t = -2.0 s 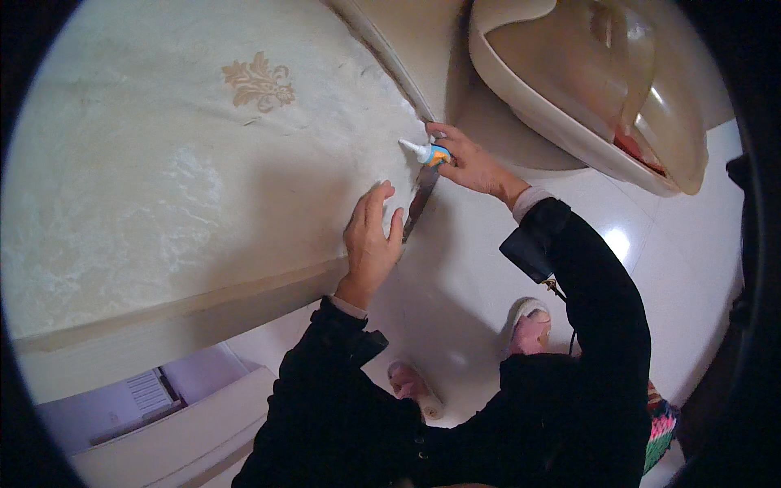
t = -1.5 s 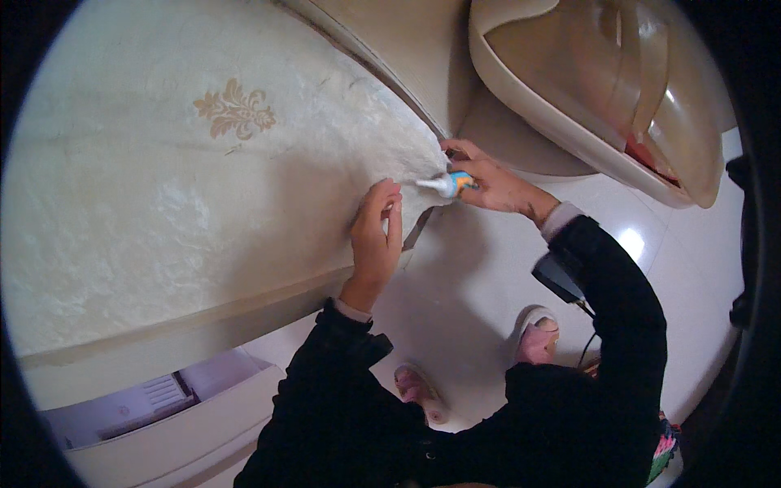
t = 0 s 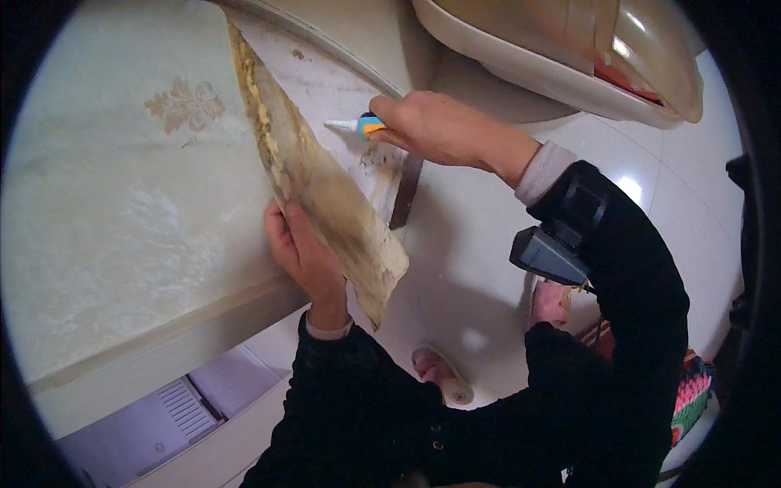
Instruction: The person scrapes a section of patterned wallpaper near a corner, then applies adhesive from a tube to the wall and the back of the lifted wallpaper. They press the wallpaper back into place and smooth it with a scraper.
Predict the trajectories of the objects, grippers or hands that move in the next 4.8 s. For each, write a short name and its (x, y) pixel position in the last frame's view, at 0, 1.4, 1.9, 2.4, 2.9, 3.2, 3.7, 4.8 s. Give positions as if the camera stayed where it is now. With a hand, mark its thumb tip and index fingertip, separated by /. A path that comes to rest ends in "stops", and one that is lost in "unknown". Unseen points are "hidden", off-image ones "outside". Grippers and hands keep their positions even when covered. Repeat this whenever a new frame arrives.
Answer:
blue and orange adhesive tube: (376, 126) (392, 223) (388, 219) (407, 198) (423, 139) (429, 124) (371, 102) (293, 29)
cream patterned wallpaper sheet: (320, 189) (306, 198) (308, 199) (312, 202) (314, 197) (313, 192) (319, 186) (328, 189)
left hand: (288, 207)/(293, 188) (277, 219)/(277, 199) (278, 218)/(278, 197) (281, 216)/(279, 196) (285, 214)/(283, 197) (288, 217)/(287, 201) (296, 217)/(296, 201) (304, 222)/(306, 204)
right hand: (382, 137)/(392, 124) (402, 224)/(400, 216) (397, 224)/(397, 214) (414, 202)/(415, 195) (419, 148)/(429, 144) (426, 131)/(435, 127) (372, 115)/(378, 99) (300, 45)/(300, 23)

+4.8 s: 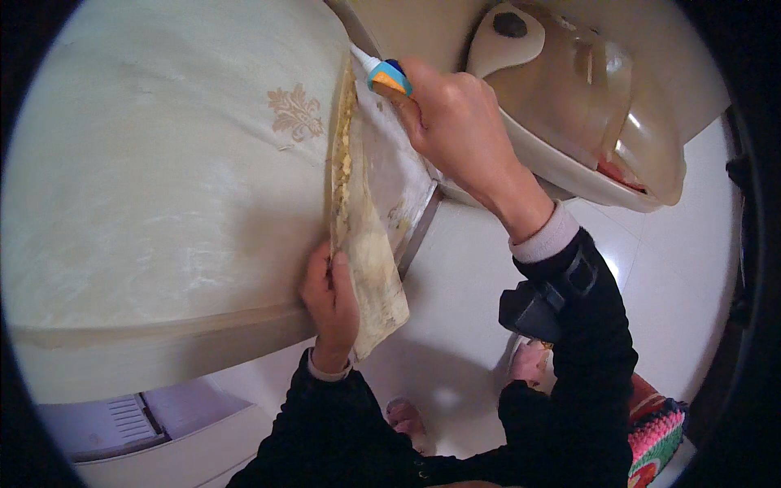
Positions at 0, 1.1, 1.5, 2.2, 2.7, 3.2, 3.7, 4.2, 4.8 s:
blue and orange adhesive tube: (393, 82) (389, 84) (413, 125) (403, 206) (407, 252) (421, 267) (407, 243) (404, 252) (405, 275)
cream patterned wallpaper sheet: (362, 232) (361, 230) (360, 229) (357, 230) (345, 234) (346, 233) (343, 227) (345, 232) (347, 234)
right hand: (394, 98)/(400, 79) (396, 98)/(411, 94) (413, 137)/(428, 134) (392, 203)/(395, 209) (392, 248)/(399, 258) (404, 260)/(409, 270) (397, 244)/(396, 247) (401, 255)/(401, 253) (401, 276)/(403, 275)

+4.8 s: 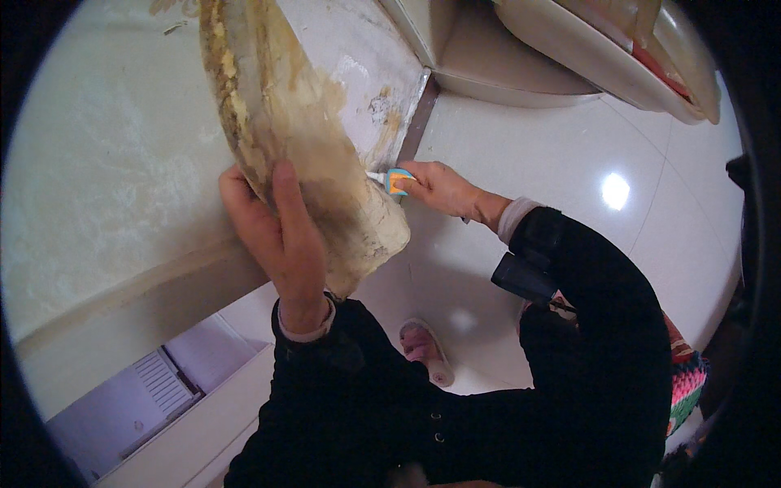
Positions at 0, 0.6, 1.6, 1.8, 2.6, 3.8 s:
blue and orange adhesive tube: (402, 183) (424, 205) (395, 253) (391, 252) (397, 282) (397, 282)
cream patterned wallpaper sheet: (303, 137) (300, 145) (318, 151) (318, 149) (321, 162) (336, 172)
left hand: (277, 165)/(269, 160) (364, 235)/(342, 207) (319, 250)/(323, 239) (321, 251)/(328, 236) (363, 252)/(335, 215) (358, 252)/(331, 215)
right hand: (396, 184)/(400, 183) (421, 212)/(422, 206) (403, 261)/(391, 249) (386, 258)/(385, 254) (393, 283)/(381, 282) (439, 340)/(434, 335)

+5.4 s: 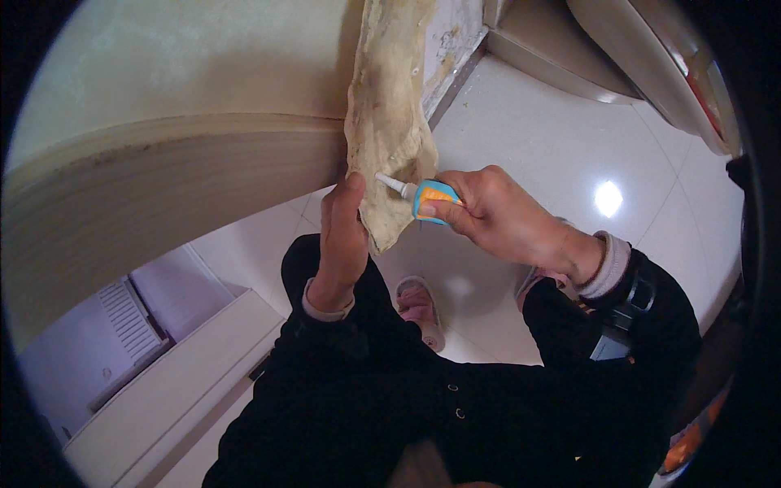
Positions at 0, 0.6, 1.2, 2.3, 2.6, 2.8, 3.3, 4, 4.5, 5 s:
blue and orange adhesive tube: (439, 204) (448, 193) (454, 183) (473, 164) (461, 145) (454, 156) (440, 218) (459, 213) (469, 188) (461, 197)
cream patterned wallpaper sheet: (388, 98) (391, 95) (394, 87) (418, 66) (413, 70) (409, 71) (401, 87) (390, 78) (315, 72) (311, 72)
left hand: (370, 187)/(379, 160) (366, 192)/(379, 166) (359, 177)/(388, 155) (372, 170)/(399, 153) (370, 174)/(398, 153) (370, 175)/(400, 156) (361, 170)/(398, 156) (384, 206)/(381, 178) (327, 220)/(323, 197) (330, 221)/(312, 191)
right hand: (424, 211)/(435, 208) (424, 199)/(434, 210) (444, 202)/(453, 193) (443, 122)/(440, 134) (439, 111)/(435, 124) (433, 122)/(432, 139) (421, 202)/(415, 211) (438, 198)/(429, 204) (448, 160)/(444, 170) (438, 168)/(432, 178)

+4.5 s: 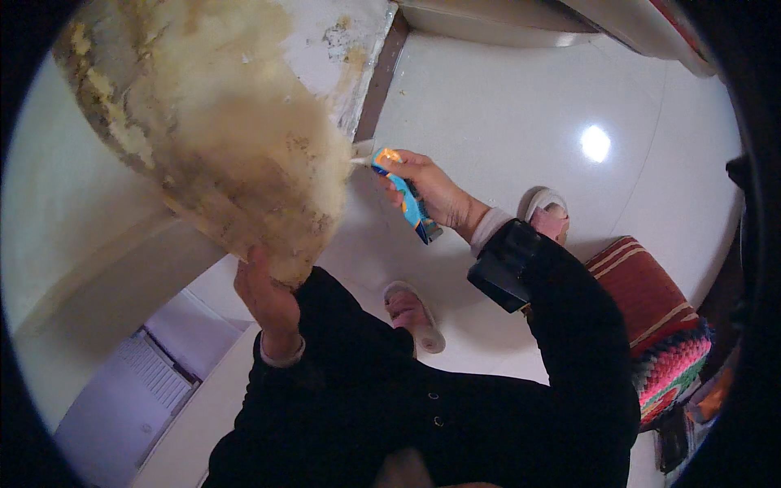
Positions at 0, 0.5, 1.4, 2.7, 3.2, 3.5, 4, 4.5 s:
blue and orange adhesive tube: (403, 187) (393, 199) (402, 205) (473, 184) stops
cream patterned wallpaper sheet: (220, 116) (215, 119) (230, 120) (232, 117) (232, 120) (239, 124) stops
small wallpaper scrap: hidden hidden hidden hidden (366, 173) (382, 132) (475, 112) (447, 120)
left hand: (270, 253)/(260, 233) (270, 255)/(249, 230) (320, 224)/(299, 200) (304, 197)/(317, 167) (305, 200)/(312, 170) (299, 205)/(304, 174) (299, 204)/(306, 175) (301, 202)/(311, 174)
right hand: (383, 158)/(383, 170) (372, 170)/(371, 182) (378, 189)/(374, 193) (368, 183)/(373, 167) (376, 174)/(375, 166) (400, 140)/(403, 135) (492, 110)/(492, 101) (468, 122)/(476, 108)

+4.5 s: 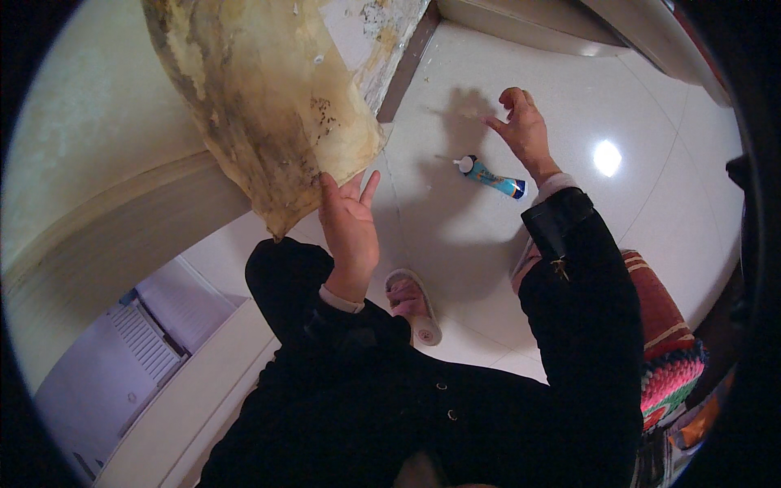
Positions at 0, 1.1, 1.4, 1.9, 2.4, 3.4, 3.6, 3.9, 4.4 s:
blue and orange adhesive tube: (488, 177) (488, 177) (481, 171) (458, 149) (412, 177) (401, 202) (405, 199) (401, 194) (410, 186)
cream patterned wallpaper sheet: (266, 91) (266, 96) (285, 99) (284, 100) (289, 103) (294, 109) stops
left hand: (317, 177)/(329, 150) (321, 177)/(329, 150) (326, 180)/(334, 152) (332, 179)/(341, 152) (331, 180)/(348, 152) (326, 181)/(346, 154) (326, 181)/(346, 155) stops
right hand: (490, 117)/(499, 104) (407, 212)/(406, 207) (473, 174)/(473, 154) (453, 163)/(449, 138) (403, 185)/(396, 153) (379, 186)/(375, 186) (383, 184)/(382, 187) (381, 177)/(383, 182) (386, 168)/(389, 174)

